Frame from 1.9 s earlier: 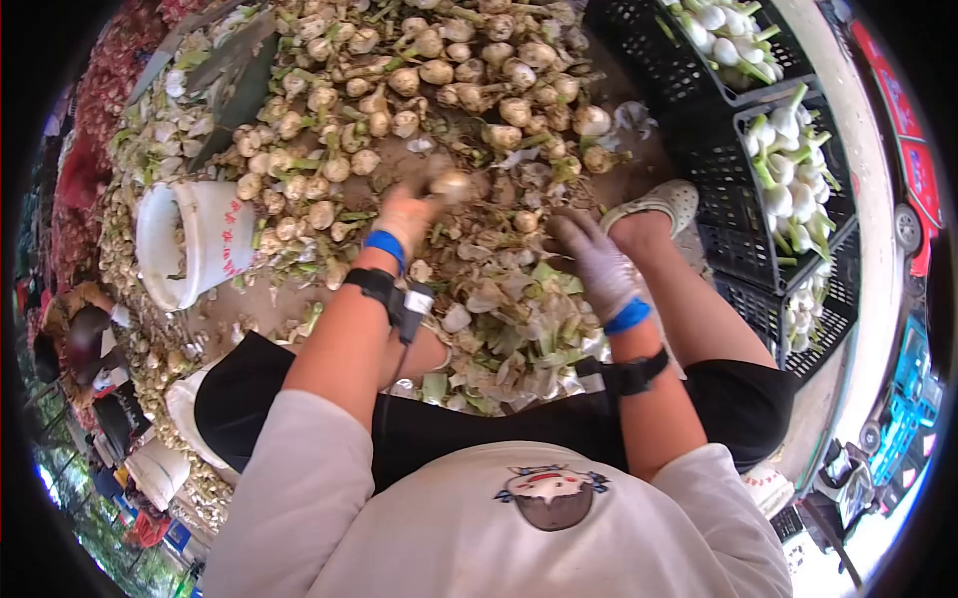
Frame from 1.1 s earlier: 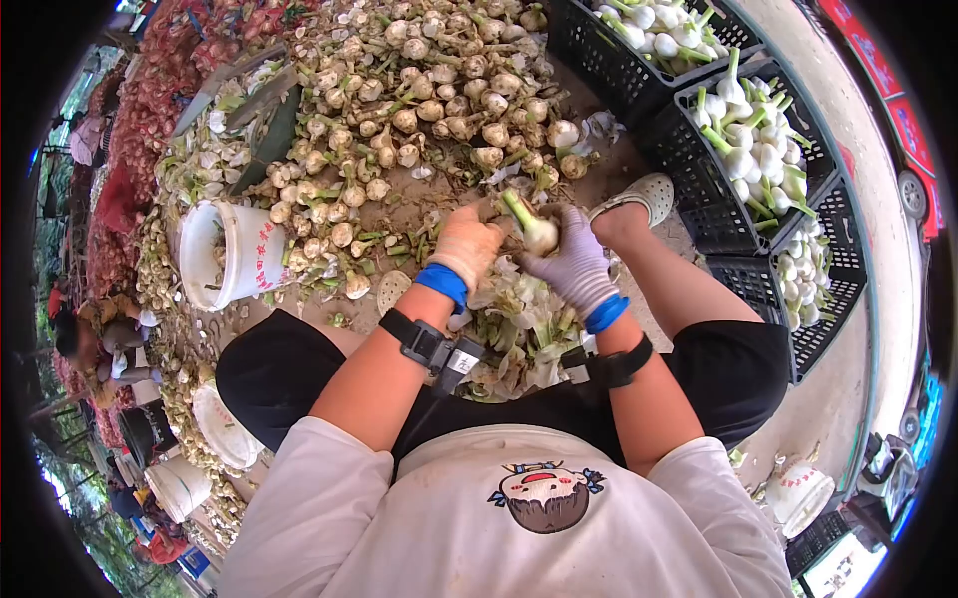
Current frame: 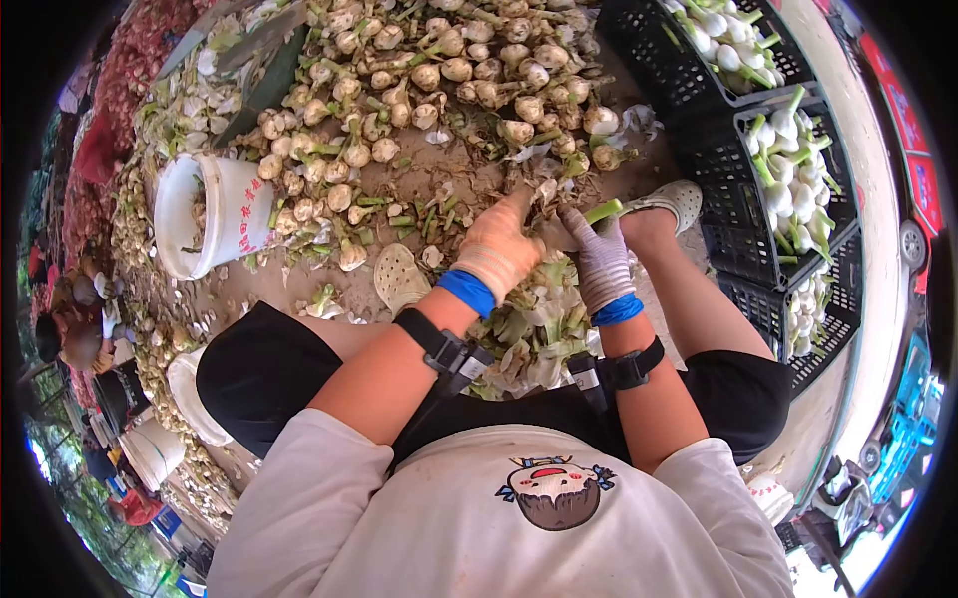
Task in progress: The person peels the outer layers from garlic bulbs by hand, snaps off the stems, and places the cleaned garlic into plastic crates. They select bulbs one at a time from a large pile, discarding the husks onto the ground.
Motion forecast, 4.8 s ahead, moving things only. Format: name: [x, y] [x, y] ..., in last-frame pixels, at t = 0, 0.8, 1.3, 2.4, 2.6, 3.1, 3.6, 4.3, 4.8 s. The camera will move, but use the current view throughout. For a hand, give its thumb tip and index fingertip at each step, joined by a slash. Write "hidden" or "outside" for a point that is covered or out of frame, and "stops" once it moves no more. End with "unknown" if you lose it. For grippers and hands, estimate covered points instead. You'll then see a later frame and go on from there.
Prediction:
garlic bulb with green stem: [575, 229] [521, 236] [538, 250] [546, 194] [488, 190] [482, 161] [437, 174] [432, 379] [462, 451]
left hand: [544, 251]/[520, 195] [515, 222]/[508, 223] [532, 234]/[528, 239] [539, 235]/[531, 222] [530, 236]/[531, 225] [448, 219]/[430, 205] [421, 211]/[401, 204] [417, 382]/[414, 360] [433, 466]/[417, 415]
right hand: [567, 211]/[576, 200] [534, 182]/[516, 176] [538, 203]/[549, 176] [554, 205]/[545, 214] [539, 207]/[532, 205] [519, 208]/[534, 168] [443, 173]/[445, 168] [436, 407]/[438, 347] [461, 449]/[489, 418]

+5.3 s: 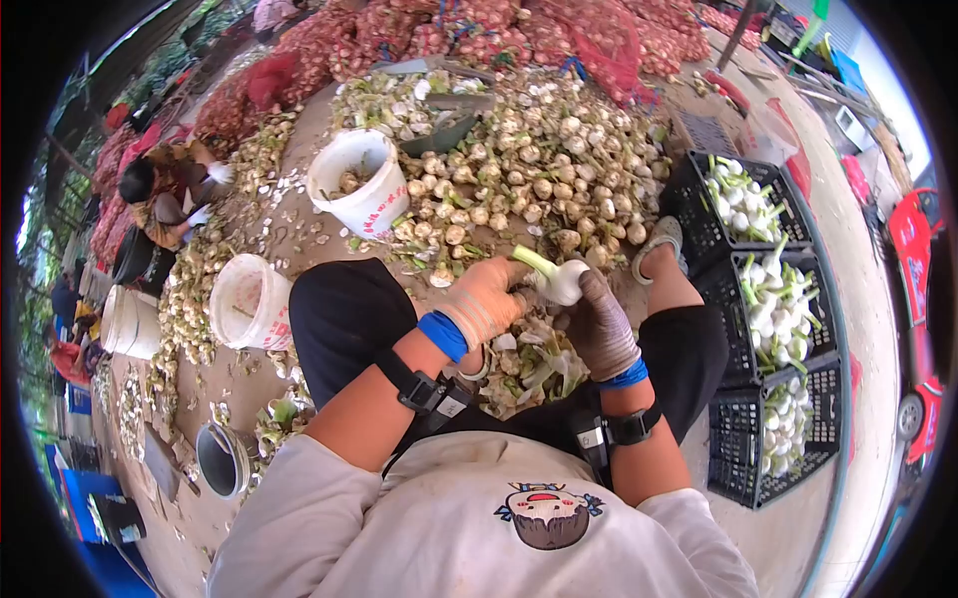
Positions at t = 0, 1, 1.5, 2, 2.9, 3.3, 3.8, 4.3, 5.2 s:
garlic bulb with green stem: [442, 277] [442, 278] [442, 279] [531, 292] [538, 293] [552, 311] [559, 300] hidden hidden
garlic bulb with green stem: [455, 235] [455, 235] [455, 235] [455, 235] [455, 235] [455, 235] [455, 235] [455, 235] [518, 314]
left hand: [529, 299]/[532, 274] [510, 269]/[522, 261] [465, 296]/[445, 286] [529, 288]/[526, 271] [518, 281]/[517, 277] [509, 283]/[518, 274] [510, 299]/[515, 287] [457, 236]/[457, 223] [510, 287]/[509, 283]
right hand: [585, 287]/[568, 268] [563, 263]/[546, 270] [701, 205]/[682, 190] [522, 282]/[540, 254] [556, 266]/[535, 269] [563, 259]/[539, 274] [569, 267]/[549, 267] [658, 217]/[636, 213] [526, 295]/[524, 254]

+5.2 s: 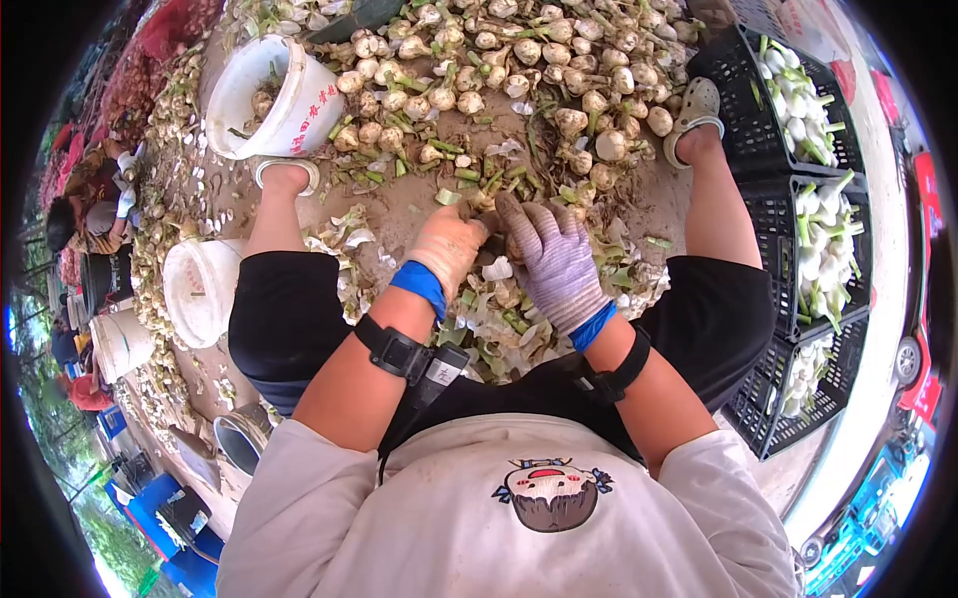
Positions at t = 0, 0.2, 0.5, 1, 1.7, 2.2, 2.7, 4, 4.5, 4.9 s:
garlic bulb with green stem: [512, 239] [539, 227] [538, 257] [568, 235] hidden hidden hidden hidden hidden hidden
small garlic bulb with green stem: [430, 152] [430, 152] [430, 152] [430, 152] [474, 176] [511, 199] [550, 230] hidden hidden hidden
garlic bulb with green stem: [391, 139] [391, 139] [391, 139] [391, 139] [391, 139] [391, 139] [391, 139] [393, 134] [531, 217] [552, 222]
left hand: [495, 230]/[493, 220] [495, 226]/[500, 223] [515, 245]/[522, 218] [487, 215]/[504, 196] [442, 163]/[448, 141] [508, 171]/[508, 182] [517, 247]/[518, 223] [408, 149]/[407, 139] [512, 192]/[505, 191] [525, 217]/[518, 212]
right hand: [520, 253]/[512, 198] [534, 247]/[550, 193] [574, 222]/[559, 214] [575, 198]/[552, 199] [758, 115]/[736, 93] [506, 212]/[515, 171] [564, 213]/[558, 209] [599, 142]/[568, 147] [529, 239]/[540, 185] [548, 248]/[556, 207]

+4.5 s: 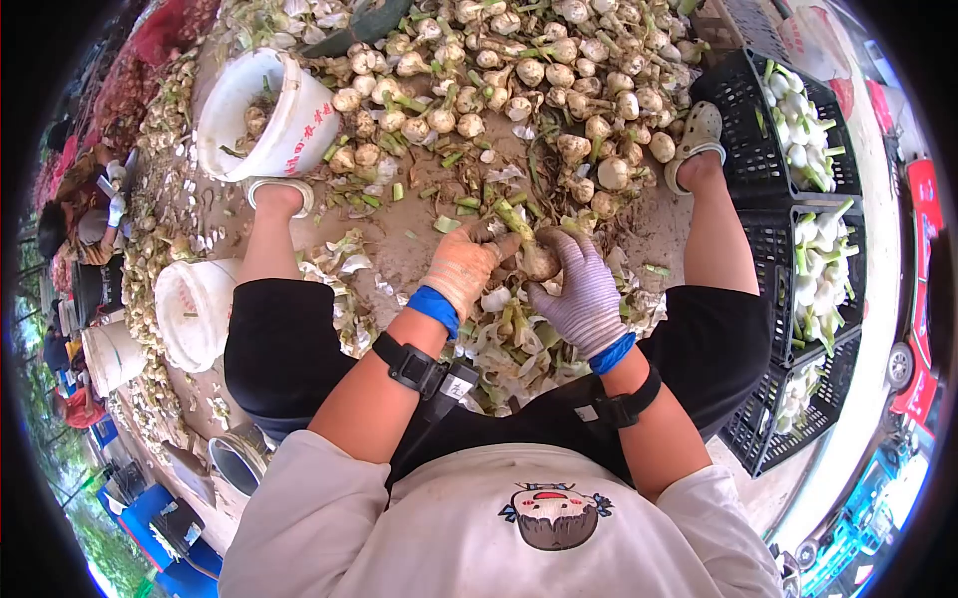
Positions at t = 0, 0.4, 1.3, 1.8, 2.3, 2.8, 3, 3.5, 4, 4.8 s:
garlic bulb with green stem: [539, 262] [562, 272] [576, 320] [582, 281] [587, 277] [601, 282] [800, 285] hidden hidden hidden
garlic bulb with green stem: [343, 158] [343, 158] [343, 158] [343, 158] [343, 158] [343, 158] [343, 158] [344, 169] [541, 274] [604, 303]
left hand: [520, 236]/[511, 231] [536, 269]/[526, 258] [501, 287]/[499, 254] [560, 302]/[533, 261] [581, 304]/[566, 264] [584, 340]/[566, 296] [461, 218]/[440, 193] [372, 196]/[350, 179] [533, 235]/[525, 241] [527, 279]/[514, 253]
right hand: [536, 284]/[549, 228] [559, 302]/[565, 252] [604, 249]/[553, 275] [598, 262]/[588, 250] [612, 253]/[593, 248] [645, 245]/[618, 236] [821, 292]/[804, 268] [661, 195]/[639, 182] [535, 295]/[546, 232] [641, 257]/[590, 273]

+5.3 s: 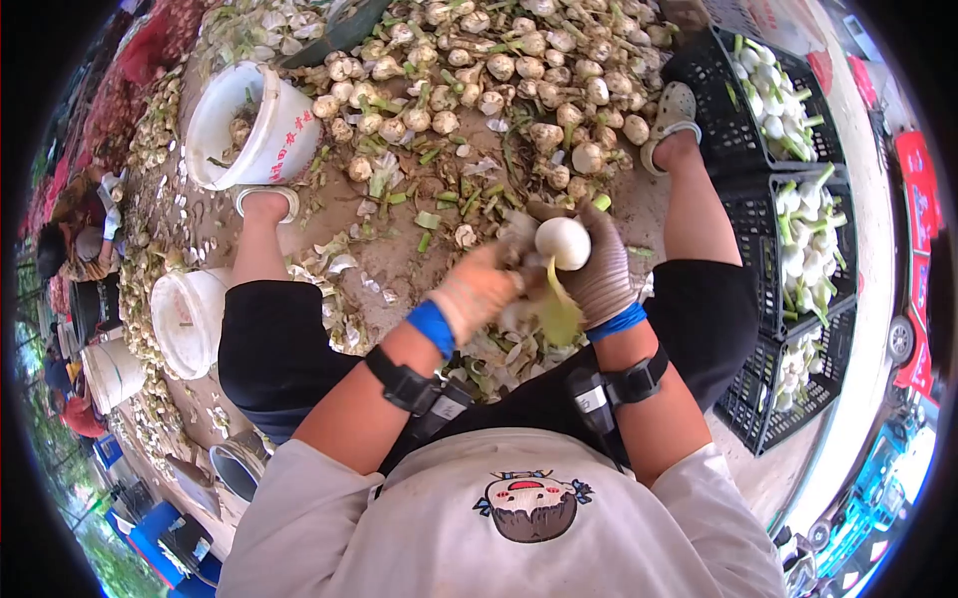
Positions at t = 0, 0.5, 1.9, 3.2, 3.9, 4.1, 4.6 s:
garlic bulb with green stem: [359, 169] hidden [546, 266] [583, 284] [657, 332] [637, 351] [719, 376]
left hand: [546, 284]/[546, 269] [365, 169]/[355, 167] [532, 280]/[517, 243] [512, 278]/[507, 225] [667, 379]/[669, 324] [639, 356]/[640, 312] [601, 492]/[625, 455]
right hand: [587, 200]/[553, 204] [660, 123]/[653, 112] [540, 294]/[557, 249] [617, 253]/[592, 241] [693, 346]/[699, 333] [721, 373]/[693, 360] [755, 356]/[745, 362]

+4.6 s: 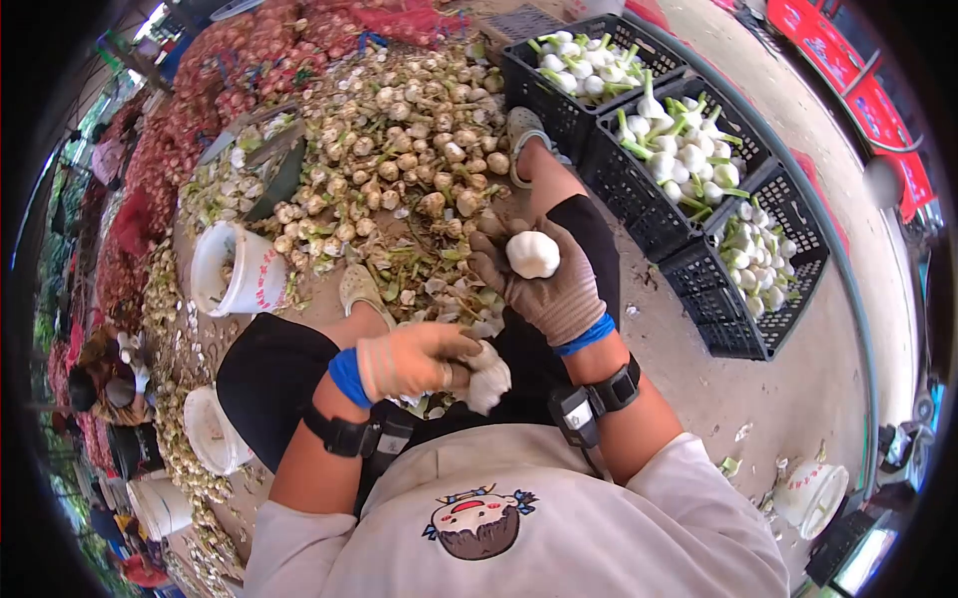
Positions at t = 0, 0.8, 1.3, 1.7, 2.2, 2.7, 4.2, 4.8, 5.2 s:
large garlic bulb with thick stem: hidden hidden hidden hidden hidden hidden [479, 202] [502, 199] [475, 211]
heap of unpeeled garlic bulbs: [412, 138] [412, 138] [412, 138] [431, 127] [432, 132] [443, 175] [416, 152] stops
left hand: [465, 384]/[483, 351] [338, 211]/[371, 194] [336, 123]/[339, 120] [392, 92]/[384, 91] [394, 92]/[387, 95] [423, 133]/[422, 125] [445, 205]/[449, 196] [461, 232]/[447, 204] [454, 187]/[455, 196]
right hand: [543, 218]/[515, 221] [487, 182]/[492, 133] [458, 84]/[477, 90] [446, 58]/[467, 59] [436, 69]/[451, 65] [444, 124]/[456, 119] [510, 180]/[474, 200] [532, 174]/[499, 188] [462, 224]/[486, 192]

